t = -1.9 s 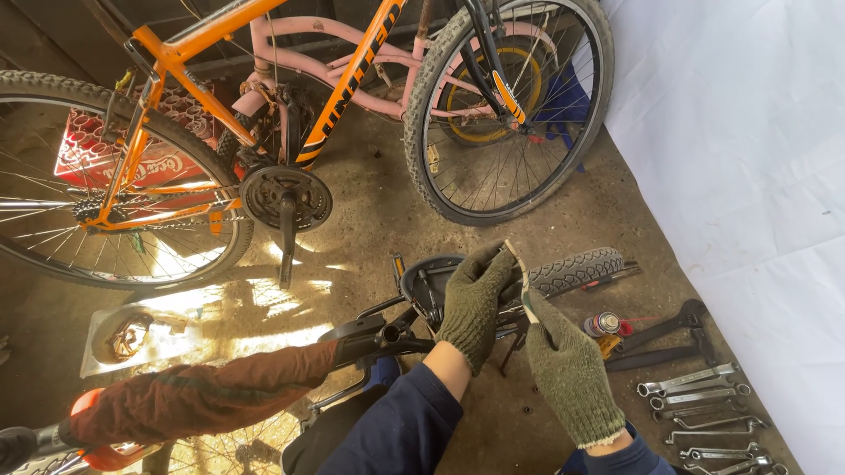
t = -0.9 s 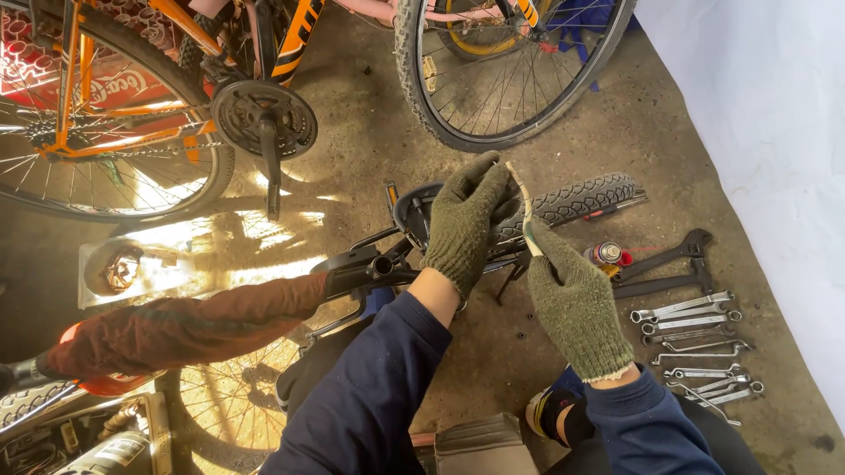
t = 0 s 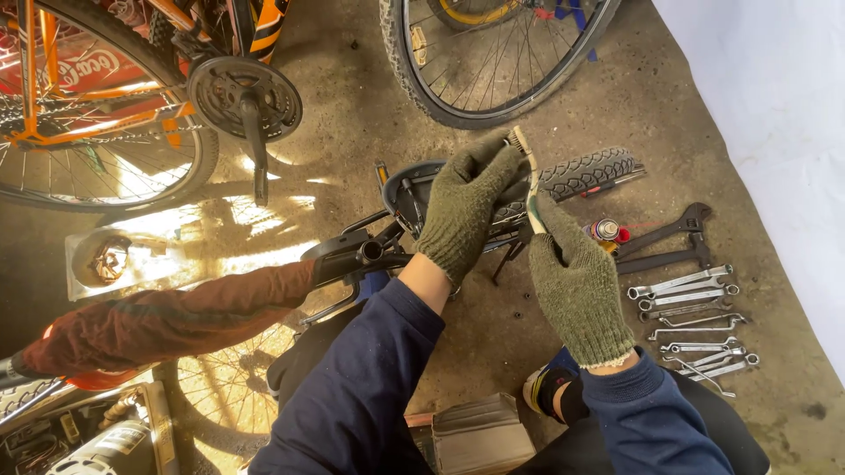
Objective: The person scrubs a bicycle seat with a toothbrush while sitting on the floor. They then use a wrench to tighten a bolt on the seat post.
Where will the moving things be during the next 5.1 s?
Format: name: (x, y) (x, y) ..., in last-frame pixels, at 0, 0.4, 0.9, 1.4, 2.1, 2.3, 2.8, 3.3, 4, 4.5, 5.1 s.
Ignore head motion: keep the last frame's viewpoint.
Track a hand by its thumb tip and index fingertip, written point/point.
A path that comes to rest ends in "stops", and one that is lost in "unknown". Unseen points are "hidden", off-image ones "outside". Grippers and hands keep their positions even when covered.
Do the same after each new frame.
white and green toothbrush: (533, 179) (533, 185) (522, 187) (527, 181) (521, 184) (518, 186) (523, 188) (530, 187) (539, 185) (578, 183) (539, 264)
small metal washer: (508, 141) (505, 140) hidden hidden (491, 140) (487, 140) (494, 143) (501, 146) (512, 146) (492, 150) (456, 123)
left hand: (514, 149)/(505, 136) (506, 152)/(503, 133) (487, 142)/(490, 127) (496, 155)/(494, 136) (491, 153)/(489, 135) (491, 149)/(489, 130) (485, 145)/(488, 131) (469, 156)/(494, 142) (504, 159)/(508, 141) (479, 138)/(490, 120) (465, 129)/(457, 116)
right hand: (537, 243)/(537, 201) (537, 250)/(536, 207) (531, 250)/(527, 202) (535, 244)/(531, 198) (531, 248)/(527, 201) (525, 252)/(521, 201) (531, 255)/(527, 208) (535, 253)/(530, 206) (534, 252)/(537, 209) (565, 239)/(573, 206) (559, 302)/(551, 274)

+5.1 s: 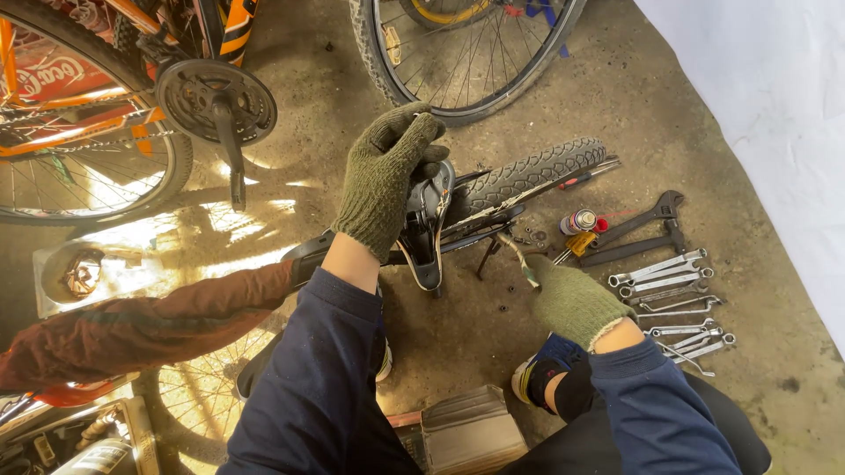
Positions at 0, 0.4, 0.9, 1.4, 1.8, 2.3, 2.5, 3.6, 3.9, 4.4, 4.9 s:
white and green toothbrush: (518, 255) (485, 282) (480, 278) (497, 194) (460, 200) (449, 197) (438, 208) (435, 200) (440, 196) (444, 195) (440, 201)
black bicycle saddle: (422, 218) (422, 218) (422, 218) (422, 218) (422, 218) (422, 218) (415, 217) (407, 212) (405, 212) stops
small metal washer: (422, 115) (459, 145) (480, 165) hidden hidden hidden hidden hidden hidden hidden hidden
left hand: (431, 120)/(424, 108) (476, 150)/(464, 133) (475, 157)/(477, 149) (467, 183)/(480, 188) (462, 204)/(462, 216) (431, 184)/(434, 186) (399, 219)/(396, 198) (390, 227)/(384, 222) stops
right hand: (538, 292)/(529, 264) (485, 296)/(498, 295) (516, 297)/(519, 289) (505, 228)/(490, 180) (479, 230)/(460, 190) (457, 216)/(456, 184) (446, 241)/(449, 207) (430, 227)/(444, 206) (434, 225)/(450, 211) (436, 233)/(457, 191) (446, 231)/(451, 215)

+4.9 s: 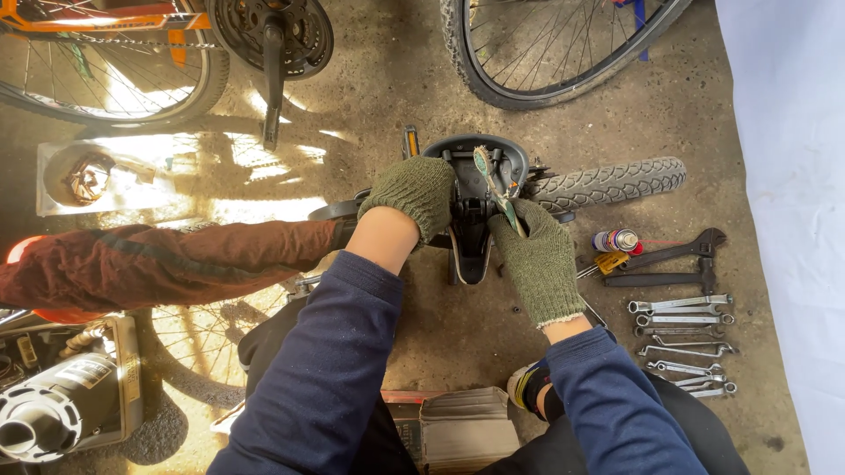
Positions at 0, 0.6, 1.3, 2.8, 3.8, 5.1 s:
white and green toothbrush: (498, 193) (494, 187) (493, 187) (489, 187) (490, 189) (521, 300)
black bicycle saddle: (471, 205) (471, 203) (472, 203) (470, 199) (468, 199) (449, 174)
left hand: (436, 202)/(430, 200) (436, 200)/(433, 195) (439, 213)/(437, 211) (452, 203)/(444, 206) (440, 207)/(441, 205) (601, 231)/(630, 199)
right hand: (498, 227)/(504, 210) (500, 219)/(502, 206) (498, 217)/(501, 202) (497, 219)/(500, 198) (496, 223)/(497, 202) (518, 317)/(522, 318)

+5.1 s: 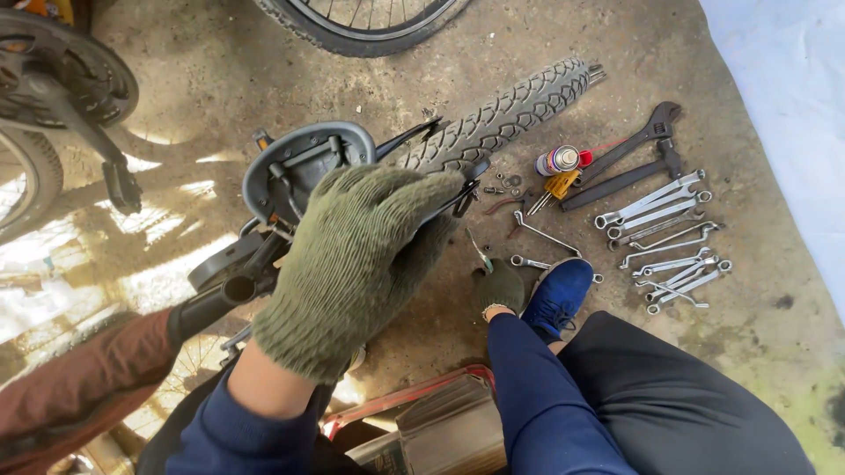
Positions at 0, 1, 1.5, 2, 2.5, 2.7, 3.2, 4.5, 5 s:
white and green toothbrush: (479, 252) (488, 241) (500, 228) (607, 133) (582, 135) (588, 133) (551, 154) (543, 151) (451, 172)
small metal nut: hidden hidden hidden hidden hidden hidden (485, 185) (415, 133) (404, 132)
left hand: (445, 225)/(460, 179) (462, 250)/(481, 213) (473, 244)/(485, 222) (517, 227)/(537, 180) (505, 198)/(506, 155) (495, 199)/(493, 152) (506, 216)/(498, 150) (404, 155)/(411, 104) (391, 170)/(410, 123)
right hand: (481, 272)/(487, 269) (479, 260)/(484, 261) (493, 251)/(499, 253) (528, 183)/(539, 172) (486, 192)/(517, 172) (482, 195)/(519, 183) (480, 211)/(497, 180) (487, 233)/(507, 173) (441, 263)/(431, 222)

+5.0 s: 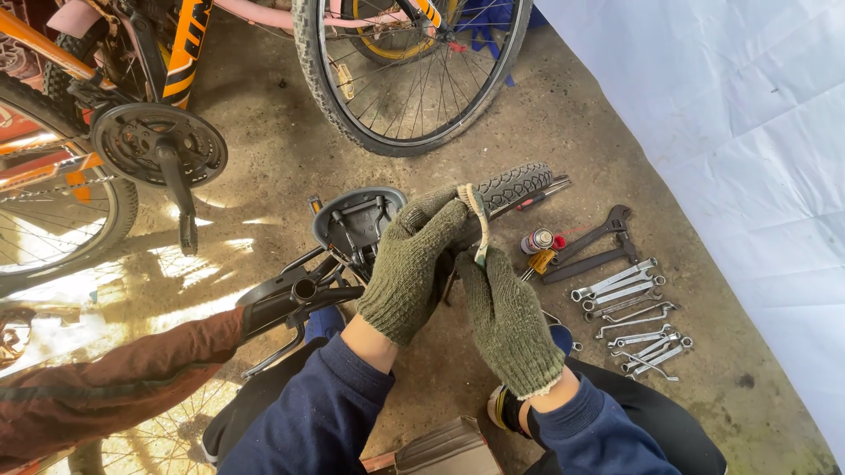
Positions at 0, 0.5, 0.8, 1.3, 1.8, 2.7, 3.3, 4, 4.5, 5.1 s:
white and green toothbrush: (482, 224) (475, 224) (466, 228) (469, 228) (467, 230) (438, 222) (395, 218) stops
black bicycle saddle: (359, 234) (359, 234) (359, 234) (359, 234) (359, 234) (359, 234) (375, 245) stops
left hand: (451, 213)/(461, 191) (448, 211)/(460, 195) (446, 203)/(443, 194) (446, 197)/(443, 194) (444, 204)/(442, 183) (334, 185)/(333, 161) (344, 255)/(348, 246) (347, 253)/(347, 245) (354, 244)/(346, 240) (356, 251)/(349, 239)
right hand: (471, 286)/(466, 256) (454, 296)/(456, 256) (451, 294)/(445, 255) (451, 296)/(443, 262) (452, 299)/(444, 263) (415, 271)/(424, 254) (377, 264)/(405, 246) (373, 260)/(411, 256) (379, 258)/(411, 258) (393, 259)/(411, 240)

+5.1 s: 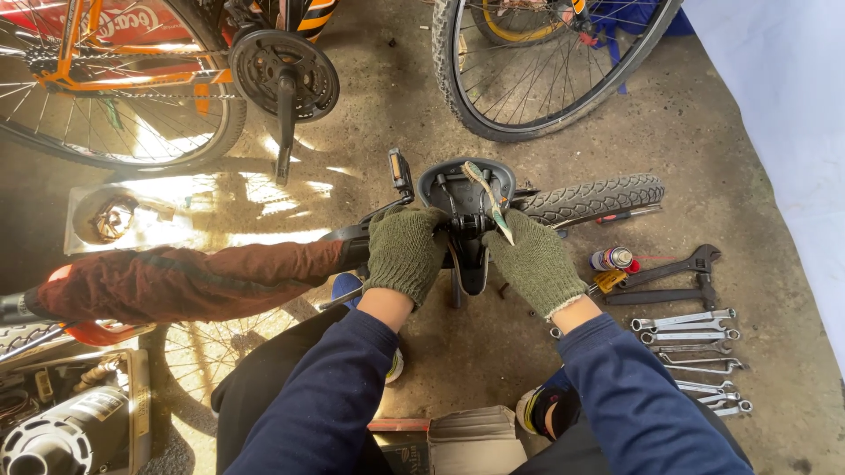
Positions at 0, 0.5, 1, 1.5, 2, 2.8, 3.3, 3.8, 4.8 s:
white and green toothbrush: (492, 202) (493, 199) (486, 199) (488, 200) (486, 202) (487, 202) (489, 202) (492, 203) (559, 318)
black bicycle saddle: (467, 220) (467, 221) (462, 219) (464, 218) (464, 219) (465, 219) (465, 222) (470, 221) (501, 191)
left hand: (448, 220)/(440, 207) (452, 224)/(441, 208) (432, 228)/(435, 224) (431, 232)/(434, 220) (430, 233)/(433, 223) (438, 239)/(434, 223) (453, 237)/(436, 203) (455, 207)/(441, 192) (579, 243)/(604, 226)
right hand: (479, 237)/(498, 222) (483, 232)/(492, 236) (475, 244)/(494, 233) (483, 239)/(489, 232) (482, 235)/(493, 228) (494, 230)/(494, 227) (487, 234)/(489, 228) (483, 235)/(496, 223) (552, 334)/(552, 333)

